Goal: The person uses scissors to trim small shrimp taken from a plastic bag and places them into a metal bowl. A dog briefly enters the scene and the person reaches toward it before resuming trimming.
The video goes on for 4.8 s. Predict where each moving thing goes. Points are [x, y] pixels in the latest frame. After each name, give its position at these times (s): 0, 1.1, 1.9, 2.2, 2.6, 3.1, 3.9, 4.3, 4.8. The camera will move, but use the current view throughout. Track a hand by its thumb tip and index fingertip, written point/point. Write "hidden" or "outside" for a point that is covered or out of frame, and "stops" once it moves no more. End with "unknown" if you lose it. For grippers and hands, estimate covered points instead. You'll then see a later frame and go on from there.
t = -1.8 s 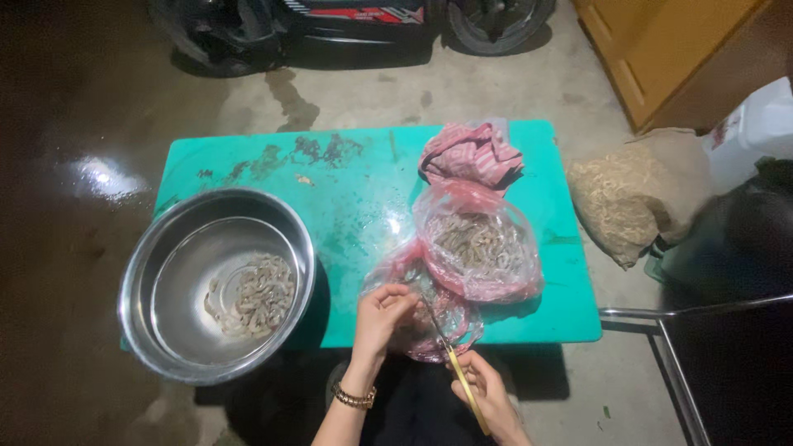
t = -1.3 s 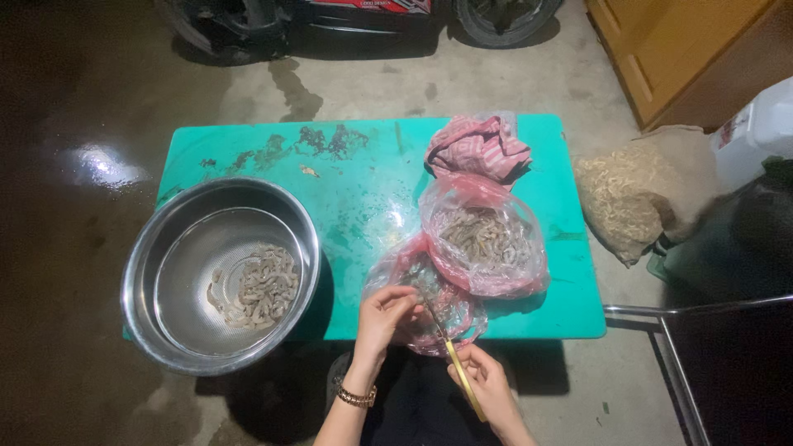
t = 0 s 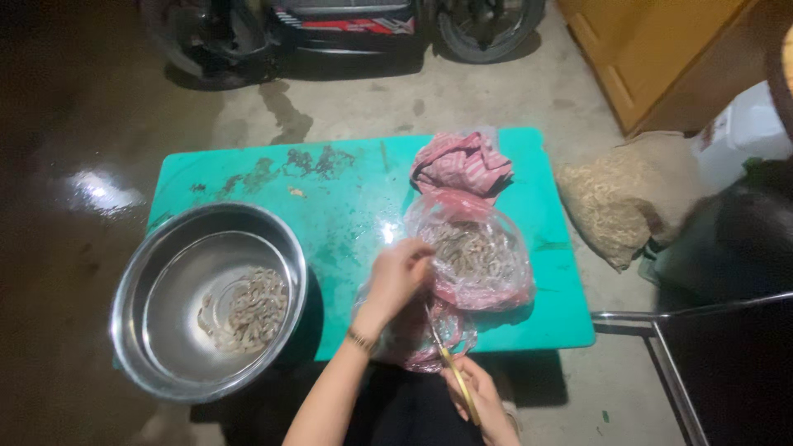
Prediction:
small grey shrimp: hidden [434, 224] [405, 294] [412, 306] [411, 311] [406, 312] [298, 296] hidden hidden
left hand: [427, 260]/[431, 251] [430, 233]/[429, 222] [403, 298]/[401, 294] [407, 309]/[404, 305] [409, 313]/[403, 311] [404, 315]/[401, 311] [299, 298]/[291, 287] [414, 256]/[415, 240] [445, 222]/[444, 226]

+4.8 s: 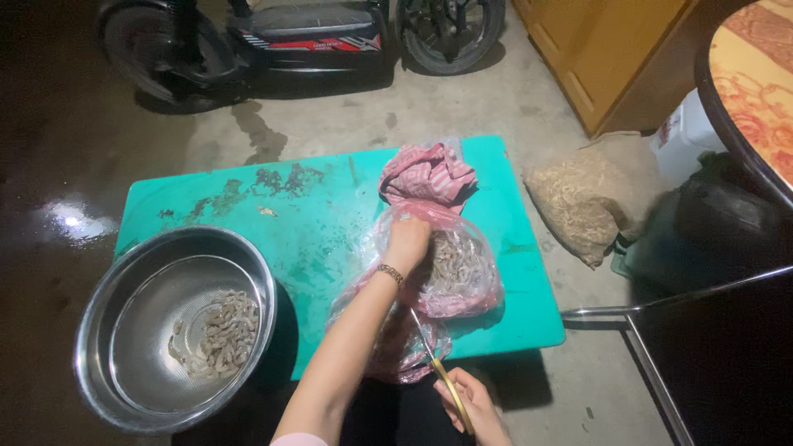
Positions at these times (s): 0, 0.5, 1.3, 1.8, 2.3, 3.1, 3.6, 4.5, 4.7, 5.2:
gold-handled scissors: [436, 364] [441, 366] [423, 372] [428, 360] [425, 371] [427, 367] [445, 368] [429, 367] [424, 377] [419, 378]
small grey shrimp: hidden [396, 264] [384, 326] [252, 317] hidden hidden hidden hidden hidden hidden
small grey shrimp: hidden hidden hidden hidden hidden [425, 232] [400, 270] [376, 311] stops
left hand: [420, 230]/[420, 235] [390, 269]/[393, 261] [379, 331]/[380, 324] [253, 329]/[246, 314] [410, 255]/[411, 251] [422, 238]/[415, 227] [395, 279]/[395, 269] [371, 321]/[370, 308] [366, 319]/[359, 302] [373, 317]/[360, 302]
right hand: [440, 385]/[445, 393] [449, 393]/[439, 384] [424, 394]/[430, 397] [431, 378]/[425, 382] [427, 388]/[432, 394] [428, 386]/[434, 394] [450, 391]/[437, 383] [435, 385]/[426, 387] [428, 401]/[423, 397] [421, 398]/[419, 404]

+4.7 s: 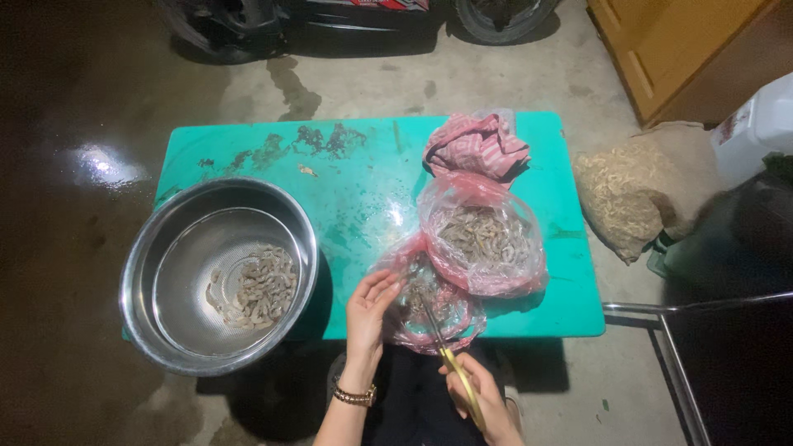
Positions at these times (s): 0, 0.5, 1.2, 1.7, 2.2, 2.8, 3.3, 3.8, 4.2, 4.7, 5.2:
gold-handled scissors: [446, 353] [441, 353] [451, 345] [449, 344] [447, 342] [453, 347] [458, 342] [456, 344] [447, 346] [451, 336] [461, 350]
small grey shrimp: hidden hidden hidden hidden hidden hidden [485, 195] [429, 291] [416, 300] [291, 268] hidden
left hand: [395, 290]/[389, 273] [403, 289]/[390, 272] [400, 292]/[388, 276] [388, 291]/[380, 274] [343, 268]/[339, 249] [445, 239]/[451, 229] [482, 201]/[482, 184] [422, 297]/[424, 291] [410, 304]/[411, 298] [297, 279]/[290, 266] [453, 255]/[449, 248]
right hand: [449, 376]/[443, 372] [441, 373]/[439, 378] [456, 359]/[446, 368] [455, 361]/[442, 363] [450, 362]/[445, 365] [453, 369]/[459, 377] [456, 363]/[458, 366] [454, 371]/[451, 358] [445, 361]/[452, 368] [457, 354]/[449, 359] [463, 368]/[457, 374]

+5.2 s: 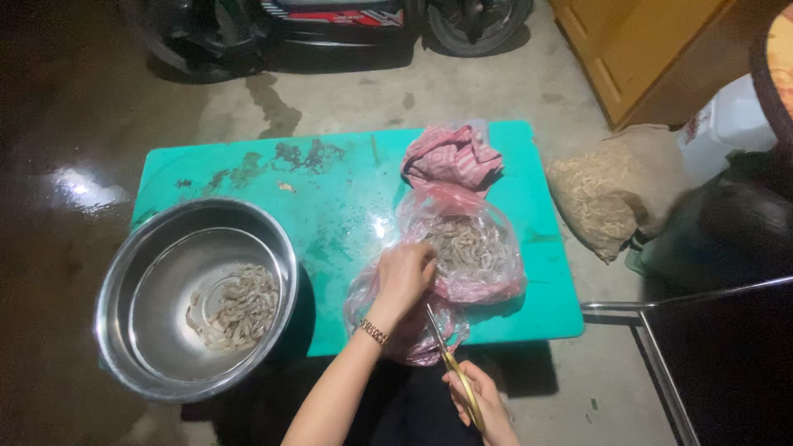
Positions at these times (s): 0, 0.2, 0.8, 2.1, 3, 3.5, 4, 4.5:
gold-handled scissors: [449, 358] [447, 360] [441, 354] [430, 352] [444, 352] [438, 362] [436, 355] [436, 355]
small grey shrimp: hidden hidden hidden hidden [452, 211] [395, 299] [400, 307] [400, 310]
left hand: [435, 263]/[431, 256] [433, 267]/[427, 259] [396, 299]/[393, 293] [417, 265]/[419, 253] [445, 218]/[445, 205] [389, 302]/[389, 294] [394, 310]/[395, 305] [395, 312]/[396, 308]
right hand: [451, 376]/[446, 382] [450, 378]/[445, 384] [442, 378]/[438, 370] [431, 370]/[437, 376] [444, 372]/[439, 374] [434, 391]/[437, 375] [435, 380]/[437, 372] [434, 375]/[439, 371]

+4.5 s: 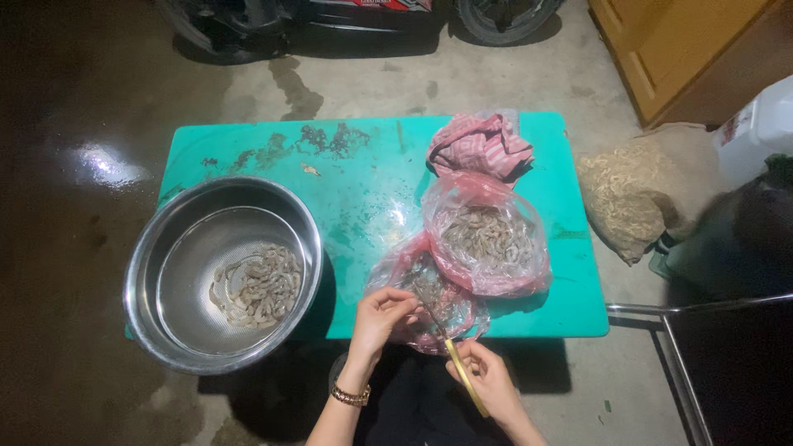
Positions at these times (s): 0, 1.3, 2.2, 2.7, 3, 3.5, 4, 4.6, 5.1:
gold-handled scissors: [451, 347] [450, 346] [455, 342] [477, 344] [461, 348] [449, 345] [459, 337] [452, 345] [454, 347]
small grey shrimp: hidden hidden [473, 222] [450, 249] [428, 293] [419, 301] [324, 279] hidden hidden
left hand: [412, 301]/[413, 297] [474, 245]/[461, 235] [472, 224]/[466, 219] [449, 250]/[444, 236] [421, 300]/[423, 290] [414, 308]/[414, 300] [320, 290]/[317, 278] [470, 235]/[472, 234] [466, 221]/[466, 213]
right hand: [448, 367]/[453, 363] [452, 365]/[457, 372] [454, 360]/[460, 369] [491, 368]/[470, 354] [467, 373]/[453, 358] [450, 362]/[447, 365] [463, 356]/[454, 355] [453, 366]/[448, 365] [455, 365]/[451, 367]

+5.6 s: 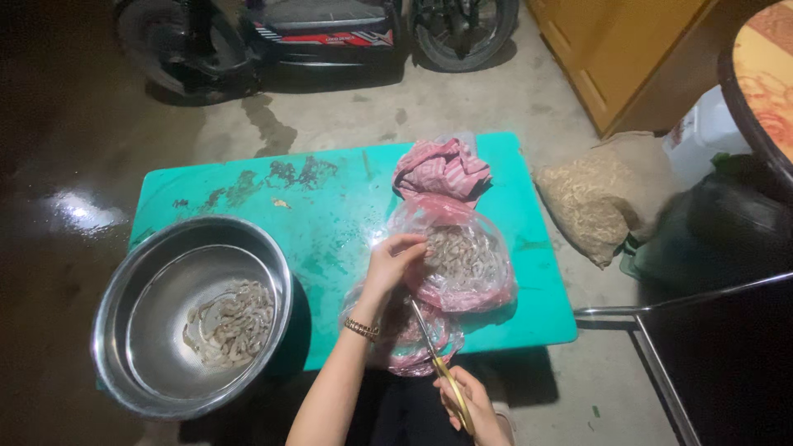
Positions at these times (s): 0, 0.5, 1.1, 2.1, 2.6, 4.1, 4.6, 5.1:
small grey shrimp: [428, 243] [391, 270] [397, 308] hidden hidden hidden hidden hidden
small grey shrimp: hidden hidden hidden hidden hidden [388, 317] [390, 321] [283, 314]
left hand: [421, 247]/[424, 241] [382, 278]/[382, 271] [391, 312]/[393, 307] [254, 328]/[247, 312] [403, 303]/[395, 297] [384, 318]/[384, 315] [384, 321]/[385, 318] [282, 321]/[279, 309]
right hand: [443, 382]/[437, 385] [446, 386]/[442, 389] [435, 379]/[437, 377] [453, 367]/[444, 377] [457, 372]/[449, 384] [429, 388]/[436, 394] [431, 386]/[435, 390] [445, 373]/[440, 374]

